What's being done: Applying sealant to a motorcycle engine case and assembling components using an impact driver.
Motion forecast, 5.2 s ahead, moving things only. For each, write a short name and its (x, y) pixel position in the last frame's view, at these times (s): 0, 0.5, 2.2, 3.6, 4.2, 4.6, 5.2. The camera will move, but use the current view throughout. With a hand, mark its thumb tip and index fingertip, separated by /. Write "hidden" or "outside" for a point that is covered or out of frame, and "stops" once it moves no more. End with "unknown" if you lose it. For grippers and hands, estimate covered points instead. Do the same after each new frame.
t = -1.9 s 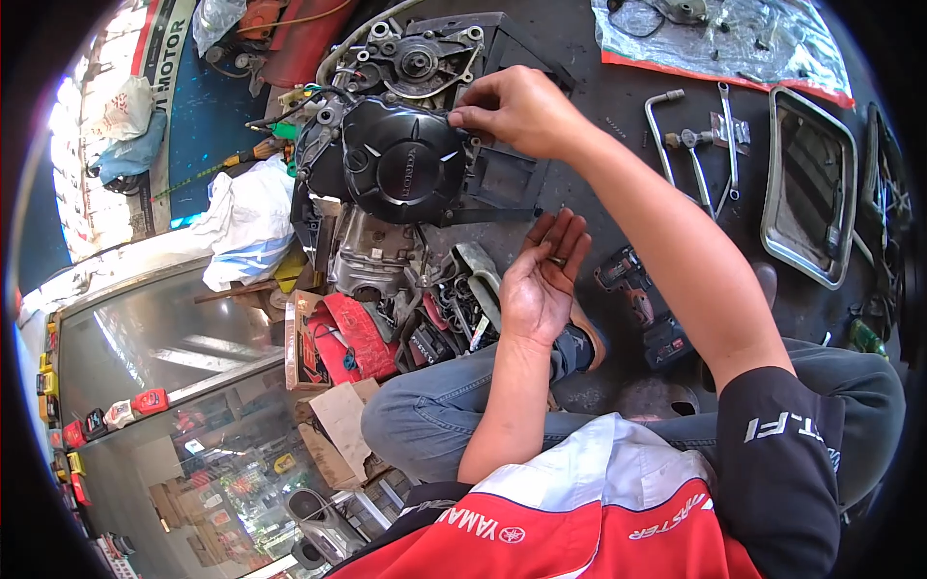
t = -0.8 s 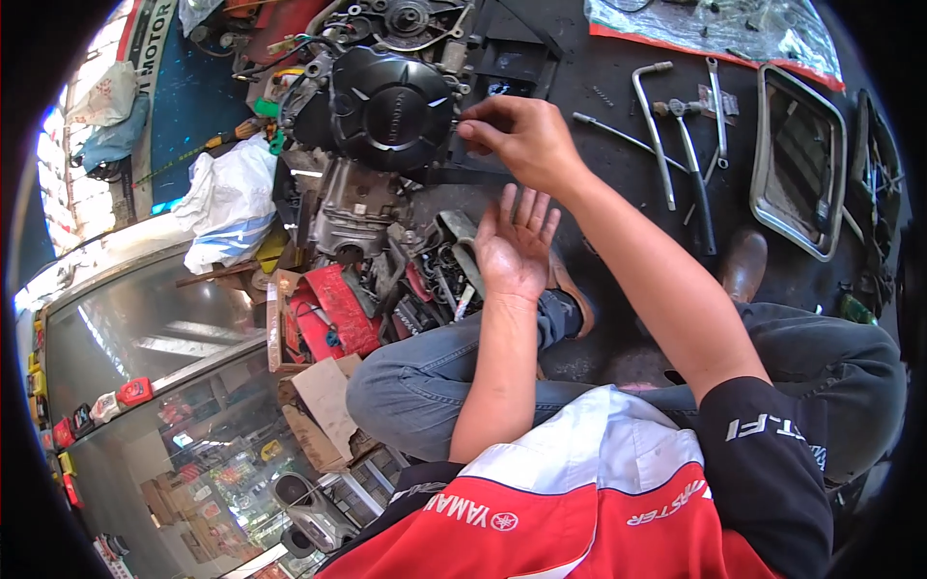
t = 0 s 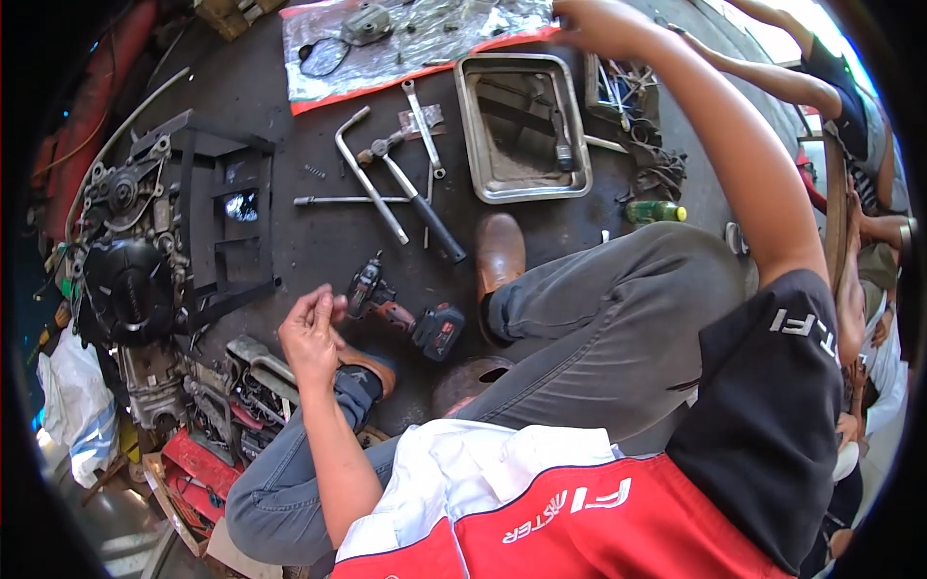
cordless impact driver: (394, 307) (394, 307) (394, 307) (378, 275) (308, 369) (350, 344) (315, 383)
long socket extension: hidden hidden hidden (210, 504) (218, 361) (226, 363) (213, 354)
left hand: (328, 297)/(326, 283) (366, 311)/(338, 283) (386, 257)/(358, 225) (179, 501)/(176, 485) (204, 357)/(204, 346) (215, 359)/(216, 342) (208, 348)/(216, 333)
right hand: (560, 46)/(563, 21) (664, 112)/(666, 111) (620, 33)/(612, 28) (398, 299)/(402, 267) (350, 386)/(328, 357) (371, 380)/(355, 356) (389, 385)/(312, 331)

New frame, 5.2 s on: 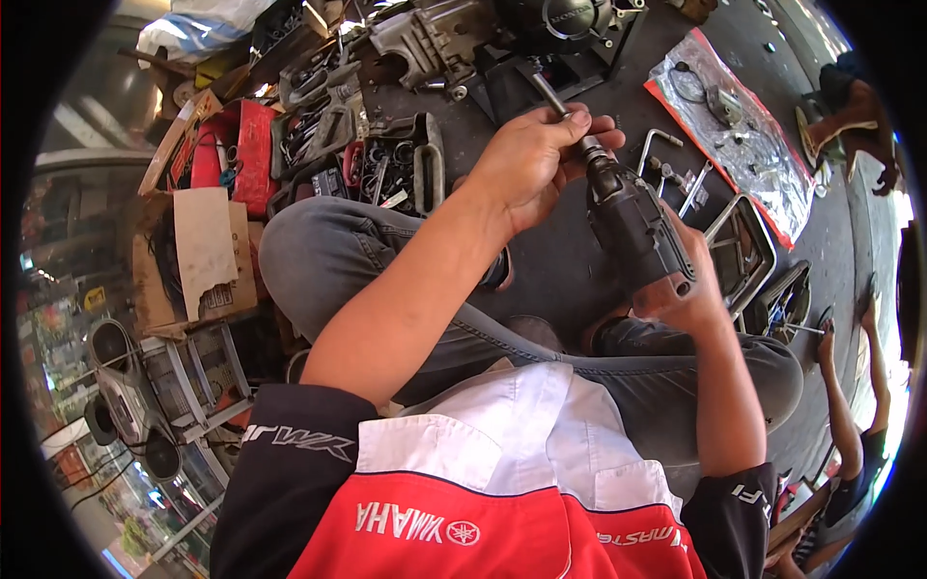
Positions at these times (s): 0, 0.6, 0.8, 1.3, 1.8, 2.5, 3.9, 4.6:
cordless impact driver: (637, 232) (640, 181) (641, 169) (641, 157) (642, 162) (705, 30) outside outside
long socket extension: (565, 113) (560, 86) (554, 83) (553, 79) (556, 78) outside outside outside
left hand: (583, 110)/(587, 113) (571, 84)/(593, 94) (568, 79)/(596, 92) (559, 79)/(598, 89) (557, 79)/(595, 87) outside outside outside
right hand: (631, 288)/(635, 206) (641, 242)/(623, 184) (648, 229)/(619, 193) (639, 230)/(618, 179) (642, 234)/(637, 184) (669, 100)/(682, 76) (675, 68)/(682, 48) (653, 35)/(664, 15)

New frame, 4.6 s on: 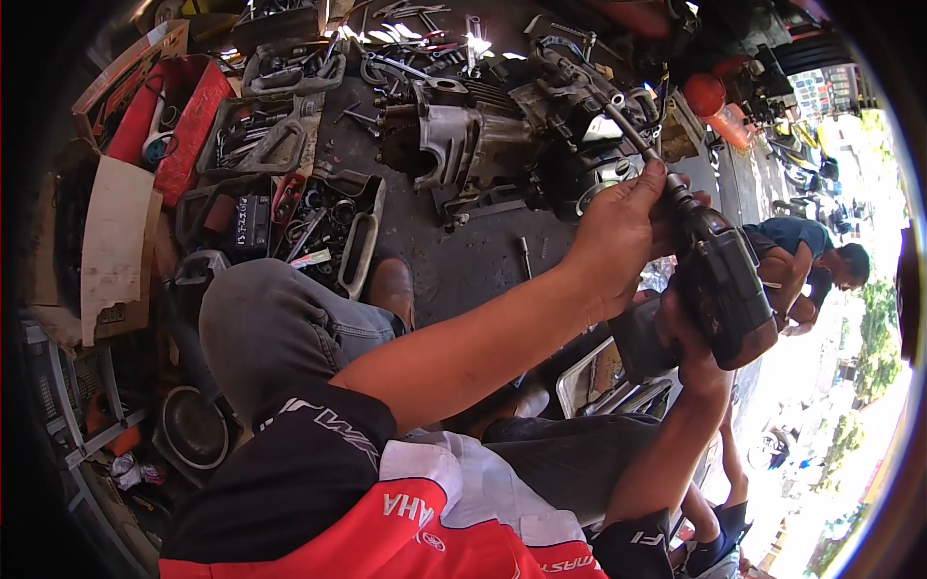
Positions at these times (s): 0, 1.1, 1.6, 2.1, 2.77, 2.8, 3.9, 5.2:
cordless impact driver: (716, 282) (664, 315) (651, 306) (623, 348) (601, 351) (600, 353) (575, 356) (580, 343)
long socket extension: (634, 138) (594, 181) (580, 166) (561, 220) (556, 222) (554, 224) (544, 233) (582, 246)
left hand: (653, 156)/(684, 184) (605, 196)/(641, 220) (594, 189)/(634, 213) (578, 241)/(602, 264) (524, 168)/(532, 191) (525, 168)/(531, 190) (552, 228)/(562, 254) (574, 240)/(591, 265)
right hand: (671, 291)/(684, 270) (620, 335)/(633, 318) (616, 339)/(630, 305) (591, 363)/(600, 328) (562, 356)/(572, 333) (562, 358)/(570, 337) (560, 391)/(574, 333) (575, 374)/(584, 346)

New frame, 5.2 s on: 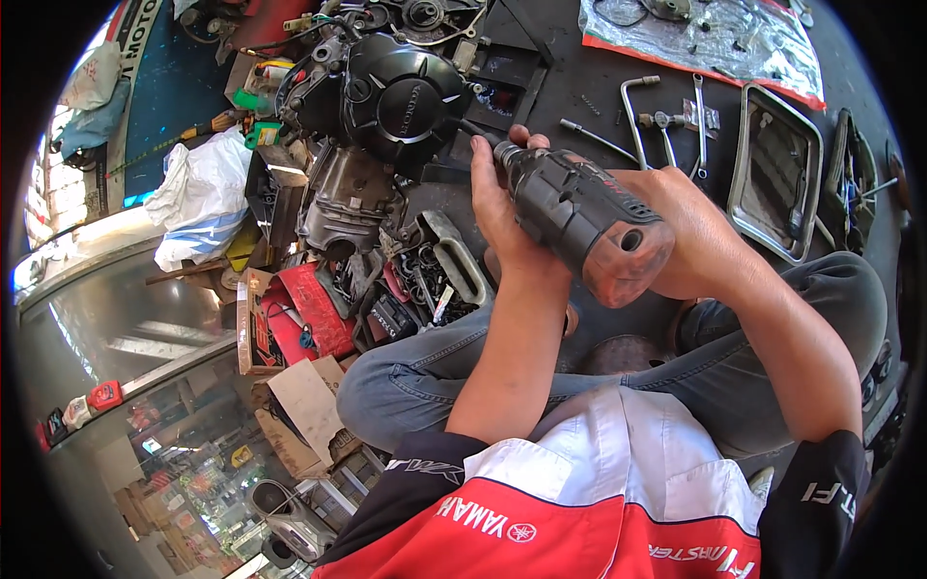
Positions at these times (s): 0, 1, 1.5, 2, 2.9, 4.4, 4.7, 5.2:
cordless impact driver: (587, 220) (574, 210) (674, 168) (625, 150) (627, 154) (682, 79) (685, 64) (618, 79)
long socket extension: (481, 136) (481, 135) (510, 73) (480, 69) (480, 70) (442, 32) (435, 31) (428, 37)
left hand: (470, 141)/(515, 133) (468, 147)/(505, 138) (512, 91)/(567, 83) (472, 84)/(530, 68) (473, 83)/(530, 64) (424, 50)/(491, 24) (423, 47)/(485, 21) (417, 49)/(481, 19)
right hand: (607, 263)/(607, 212) (624, 235)/(601, 174) (682, 229)/(657, 147) (641, 194)/(628, 144) (653, 175)/(636, 129) (698, 159)/(665, 78) (735, 165)/(677, 71) (645, 138)/(618, 62)

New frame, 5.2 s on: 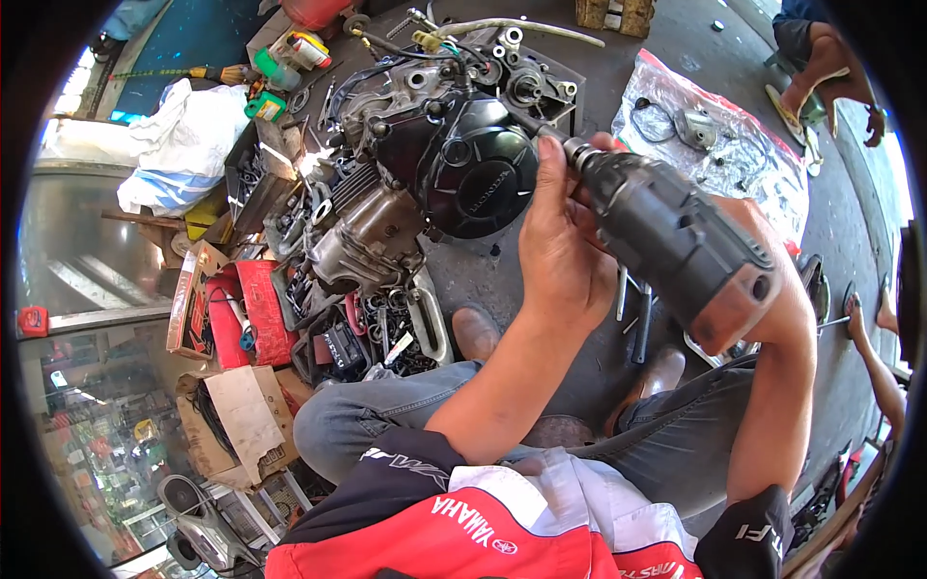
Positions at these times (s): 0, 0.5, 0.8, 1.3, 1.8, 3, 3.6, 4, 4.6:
cordless impact driver: (678, 246) (744, 271) (679, 395) (592, 396) (602, 391) (589, 375) stops
long socket extension: (547, 135) (567, 127) (582, 254) (535, 323) (550, 311) (542, 324) stops
motorcycle engine with black cover: (435, 162) (435, 162) (435, 162) (435, 162) (435, 162) (421, 155) (416, 153) (431, 160) (424, 151)
left hand: (536, 143)/(600, 144) (579, 144)/(634, 148) (599, 276)/(637, 284) (578, 345)/(559, 342) (575, 337)/(573, 335) (313, 204)/(336, 204) (321, 189)/(353, 199) (322, 190)/(358, 193) (318, 203)/(365, 188)
right hand: (683, 306)/(686, 236) (720, 322)/(721, 246) (687, 420)/(680, 348) (616, 399)/(593, 368) (627, 378)/(608, 357) (444, 202)/(504, 114) (420, 175)/(510, 91) (426, 203)/(534, 107) (429, 194)/(518, 94)

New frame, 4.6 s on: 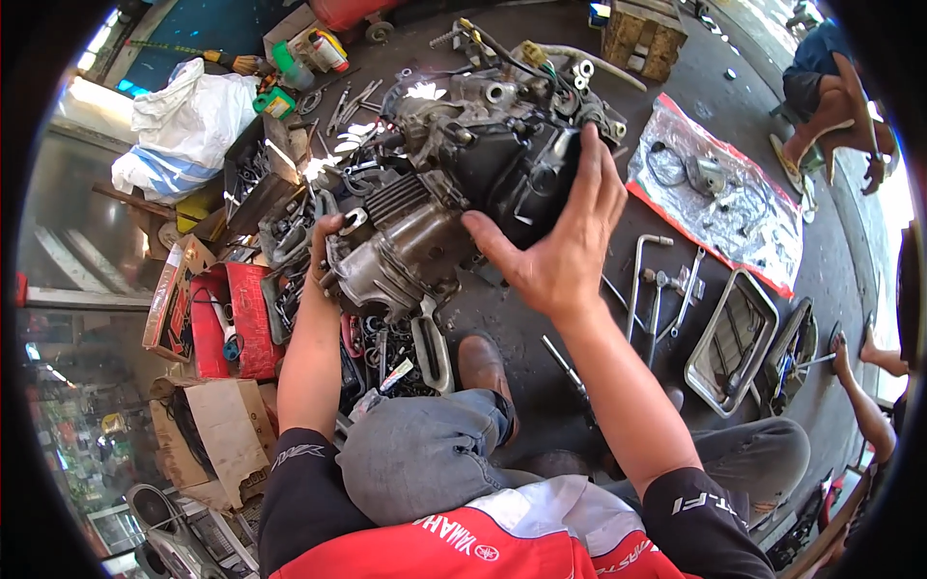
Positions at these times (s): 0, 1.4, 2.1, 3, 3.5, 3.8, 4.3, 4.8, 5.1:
motorcycle engine with black cover: (466, 174) (500, 200) (468, 200) (472, 216) (467, 190) (474, 195) (490, 205) (489, 206) (473, 209)
left hand: (336, 214)/(388, 204) (402, 266)/(456, 266) (302, 113)/(311, 115) (362, 127)/(343, 107) (458, 389)/(430, 323) (486, 378)/(489, 334) (486, 361)/(473, 332) (468, 359)/(441, 340) (467, 352)/(439, 338)
right hand: (483, 222)/(599, 133) (607, 150)/(604, 80) (593, 118)/(617, 91) (604, 128)/(622, 96) (591, 130)/(615, 99) unknown

